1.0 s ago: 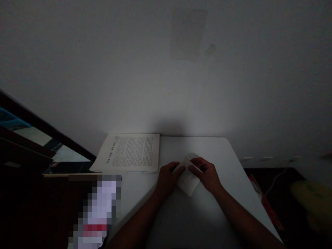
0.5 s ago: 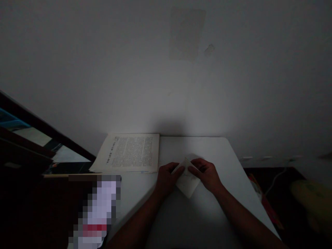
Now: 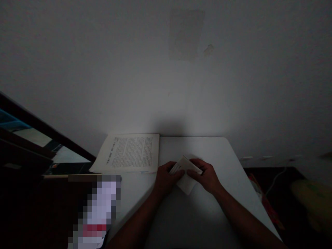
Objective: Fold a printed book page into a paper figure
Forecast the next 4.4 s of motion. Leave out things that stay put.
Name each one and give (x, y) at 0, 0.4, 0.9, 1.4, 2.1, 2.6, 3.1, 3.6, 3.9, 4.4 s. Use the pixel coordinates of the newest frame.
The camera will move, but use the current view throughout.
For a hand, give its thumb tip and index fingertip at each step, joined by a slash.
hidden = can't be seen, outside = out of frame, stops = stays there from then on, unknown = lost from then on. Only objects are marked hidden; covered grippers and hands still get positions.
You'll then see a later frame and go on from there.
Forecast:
right hand: (188, 172)/(187, 164) (187, 173)/(187, 162) (187, 172)/(188, 160) (188, 171)/(191, 161) (188, 171)/(192, 171) (189, 171)/(194, 171) (189, 171)/(193, 170) (189, 170)/(195, 172) (189, 169)/(193, 169) (189, 168)/(192, 169)

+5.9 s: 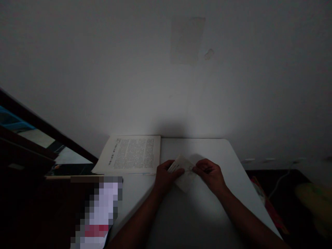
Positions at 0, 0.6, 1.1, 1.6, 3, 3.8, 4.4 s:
folded printed book page: (184, 173) (189, 184) (187, 189) (186, 177) (188, 166) (187, 162) (187, 161)
left hand: (184, 170)/(180, 165) (188, 181)/(184, 165) (187, 178)/(186, 165) (189, 179)/(187, 167) (181, 169)/(179, 164) (179, 165)/(179, 168) (176, 162)/(177, 168)
right hand: (193, 169)/(196, 167) (194, 171)/(192, 160) (194, 174)/(193, 172) (197, 172)/(198, 168) (200, 168)/(199, 164) (199, 167)/(198, 166) (201, 164)/(198, 166)

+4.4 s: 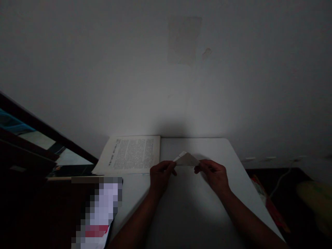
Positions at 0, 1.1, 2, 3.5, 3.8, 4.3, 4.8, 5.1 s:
folded printed book page: (186, 160) (188, 163) (190, 177) (192, 183) (192, 184) (193, 185) (192, 187) (191, 190)
left hand: (175, 162)/(176, 168) (178, 165)/(174, 169) (183, 170)/(177, 180) (187, 175)/(180, 186) (188, 176)/(181, 187) (188, 178)/(183, 189) stops
right hand: (200, 164)/(197, 166) (198, 165)/(200, 171) (197, 168)/(195, 163) (194, 175)/(197, 184) (195, 173)/(197, 183) (196, 172)/(198, 183) (198, 170)/(198, 174) (200, 171)/(200, 170)

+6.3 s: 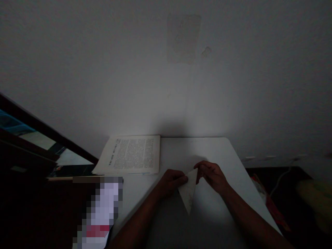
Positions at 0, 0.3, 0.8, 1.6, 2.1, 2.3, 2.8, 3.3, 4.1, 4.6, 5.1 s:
left hand: (188, 178)/(183, 186) (189, 179)/(185, 188) (188, 177)/(184, 186) (190, 180)/(183, 188) (190, 177)/(191, 190) (190, 177)/(193, 191) (189, 176)/(186, 188) (189, 177)/(185, 188) (188, 173)/(190, 185) (186, 171)/(183, 182) (185, 169)/(182, 180)
right hand: (200, 166)/(194, 168) (197, 170)/(195, 178) (197, 168)/(196, 175) (195, 170)/(196, 176) (195, 172)/(195, 182) (194, 172)/(195, 183) (192, 173)/(197, 183) (190, 175)/(197, 186) (190, 177)/(193, 188) (187, 178)/(194, 193) (186, 178)/(192, 191)

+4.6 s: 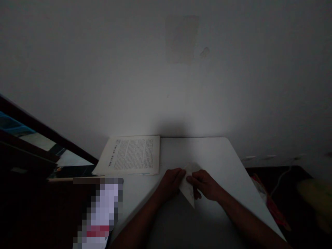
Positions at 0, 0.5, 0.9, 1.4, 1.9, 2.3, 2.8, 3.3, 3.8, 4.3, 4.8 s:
folded printed book page: (187, 187) (187, 185) (184, 177) (182, 173) (188, 180) (190, 171) (188, 168) (187, 168) (187, 175) (186, 170) (186, 175)
left hand: (186, 171)/(183, 183) (185, 170)/(182, 181) (178, 163)/(176, 174) (176, 161)/(175, 172) (184, 167)/(182, 179) (181, 167)/(181, 172) (180, 166)/(177, 174) (179, 165)/(178, 172) (180, 167)/(178, 170) (180, 162)/(180, 166) (184, 165)/(185, 170)
right hand: (187, 178)/(193, 193) (185, 178)/(191, 191) (183, 183)/(192, 196) (185, 182)/(195, 192) (190, 174)/(192, 180) (194, 167)/(195, 173) (195, 166)/(194, 166) (194, 166)/(194, 166) (192, 168)/(192, 159) (191, 164)/(194, 156) (188, 165)/(190, 156)

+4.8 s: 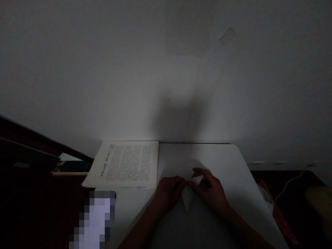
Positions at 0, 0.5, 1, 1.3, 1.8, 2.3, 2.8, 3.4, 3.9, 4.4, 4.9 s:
folded printed book page: (188, 194) (192, 194) (191, 194) (191, 194) (190, 192) (191, 193) (191, 194) (190, 195) (191, 196) (190, 192) (186, 188)
left hand: (186, 182)/(187, 187) (187, 183)/(191, 183) (187, 185)/(190, 186) (185, 184)/(183, 185) (185, 185)/(191, 178) (186, 185)/(192, 178) (186, 186)/(191, 178) (186, 187)/(192, 178) (189, 189)/(192, 179) (193, 207)/(189, 180) (177, 185)/(181, 180)
right hand: (191, 182)/(194, 169) (193, 181)/(192, 178) (199, 176)/(197, 173) (199, 177)/(196, 174) (199, 177)/(195, 176) (196, 178)/(195, 176) (196, 189)/(195, 176) (195, 201)/(194, 181) (195, 215)/(193, 185) (194, 210)/(194, 193) (184, 199)/(190, 188)

